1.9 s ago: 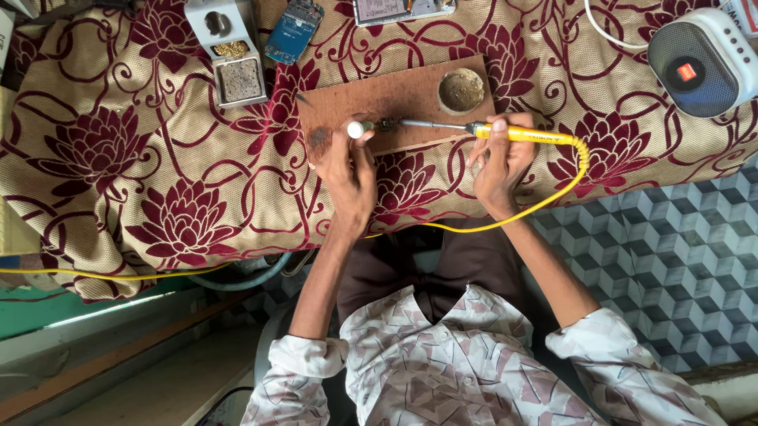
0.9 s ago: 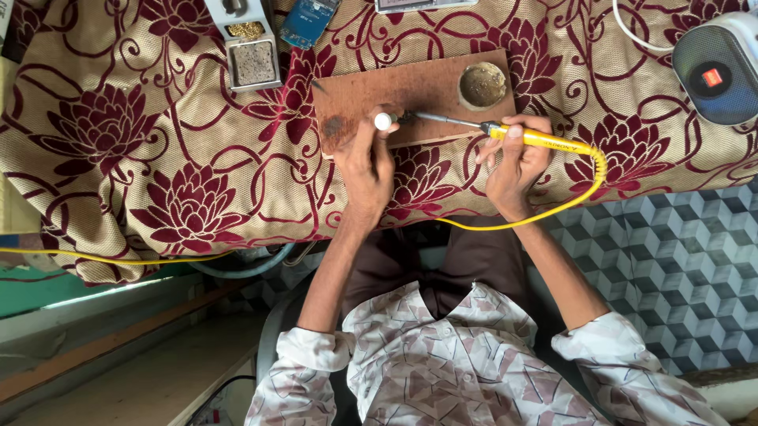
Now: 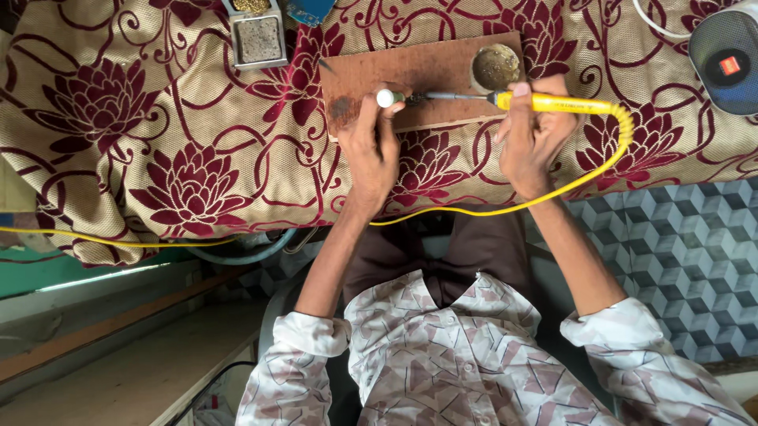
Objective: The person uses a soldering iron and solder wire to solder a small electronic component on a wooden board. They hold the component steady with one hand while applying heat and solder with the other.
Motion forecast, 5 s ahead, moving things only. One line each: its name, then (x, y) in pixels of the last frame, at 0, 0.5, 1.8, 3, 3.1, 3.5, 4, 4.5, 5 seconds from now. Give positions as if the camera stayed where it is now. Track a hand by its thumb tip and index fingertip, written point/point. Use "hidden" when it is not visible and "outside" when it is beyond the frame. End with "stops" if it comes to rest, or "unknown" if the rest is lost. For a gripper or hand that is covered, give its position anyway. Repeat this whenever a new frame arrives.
yellow soldering iron: (506, 101) (515, 107) (515, 112) (517, 110) (517, 111) (529, 109) (583, 100) (584, 97) (524, 105)
right hand: (521, 87)/(517, 98) (538, 100)/(525, 100) (541, 105)/(529, 102) (546, 104)/(533, 101) (545, 106)/(532, 103) (561, 104)/(546, 103) (615, 102)/(597, 96) (613, 101)/(598, 95) (551, 98)/(536, 95)

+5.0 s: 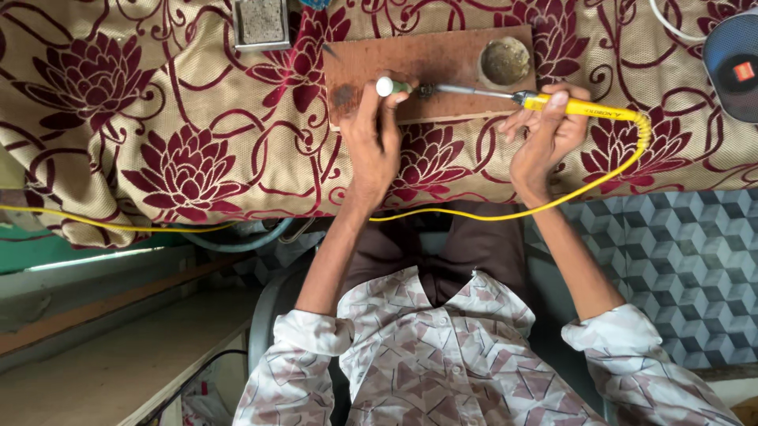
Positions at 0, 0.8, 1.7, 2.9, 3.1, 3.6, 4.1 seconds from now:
yellow soldering iron: (534, 102) (529, 105) (532, 107) (532, 99) (533, 104) (530, 109) (556, 101)
green screwdriver with white cap: (392, 86) (392, 94) (395, 97) (407, 105) (408, 102) (393, 100) (390, 100)
left hand: (387, 95)/(395, 90) (389, 100)/(398, 91) (388, 102)/(400, 86) (391, 112)/(407, 88) (397, 109)/(406, 90) (388, 105)/(398, 97) (385, 113)/(390, 100)
right hand: (562, 95)/(546, 92) (554, 100)/(542, 98) (558, 102)/(543, 100) (550, 92)/(541, 97) (549, 98)/(544, 99) (551, 100)/(543, 105) (580, 111)/(569, 96)

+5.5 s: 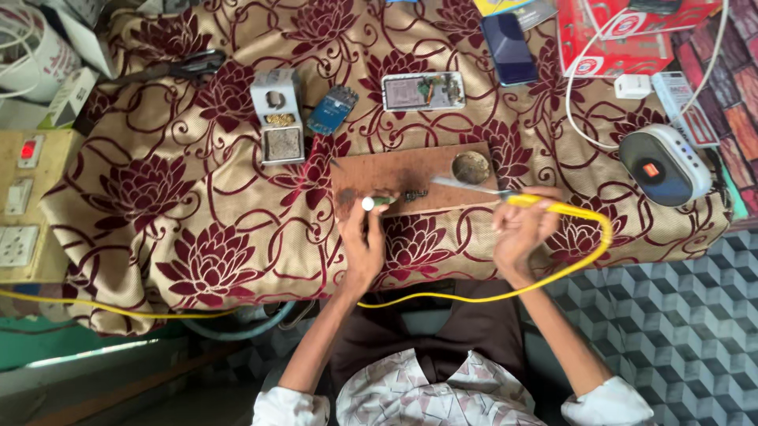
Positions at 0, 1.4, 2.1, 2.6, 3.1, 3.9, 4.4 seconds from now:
yellow soldering iron: (516, 199) (497, 218) (494, 218) (494, 217) (495, 220) (493, 219) (559, 195)
right hand: (546, 202)/(527, 193) (519, 220)/(512, 214) (513, 221)/(506, 214) (514, 219)/(507, 214) (515, 219)/(506, 215) (511, 218)/(507, 214) (588, 205)/(576, 195)

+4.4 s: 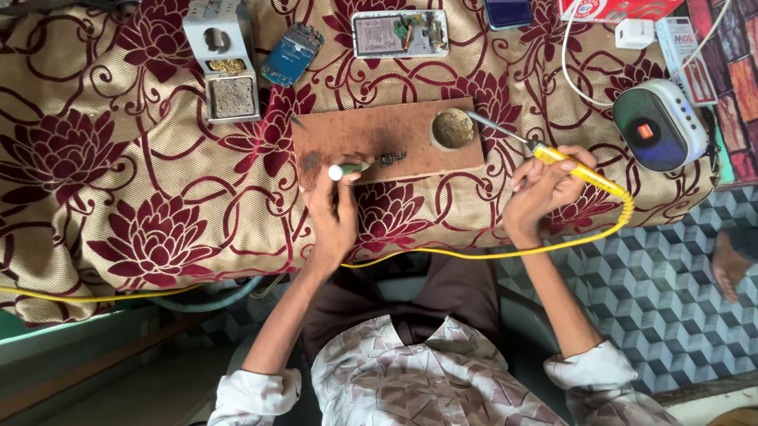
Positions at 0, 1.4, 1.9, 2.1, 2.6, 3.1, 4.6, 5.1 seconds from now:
yellow soldering iron: (544, 151) (487, 162) (478, 164) (480, 167) stops
right hand: (575, 163)/(562, 152) (517, 158)/(495, 157) (505, 158)/(487, 159) (510, 159)/(491, 161) (510, 163)/(491, 163) (513, 162)/(493, 163) (506, 162)/(492, 166) (507, 166)/(492, 167)

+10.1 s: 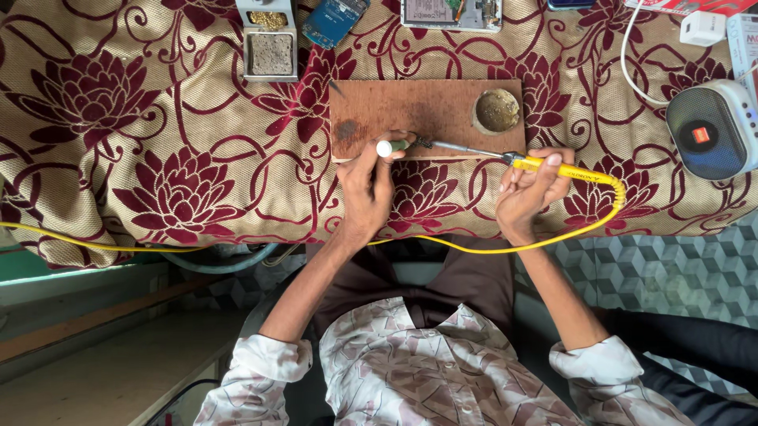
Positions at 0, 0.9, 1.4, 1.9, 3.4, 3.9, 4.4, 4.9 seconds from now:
right hand: (561, 157)/(539, 159) (545, 158)/(527, 157) stops

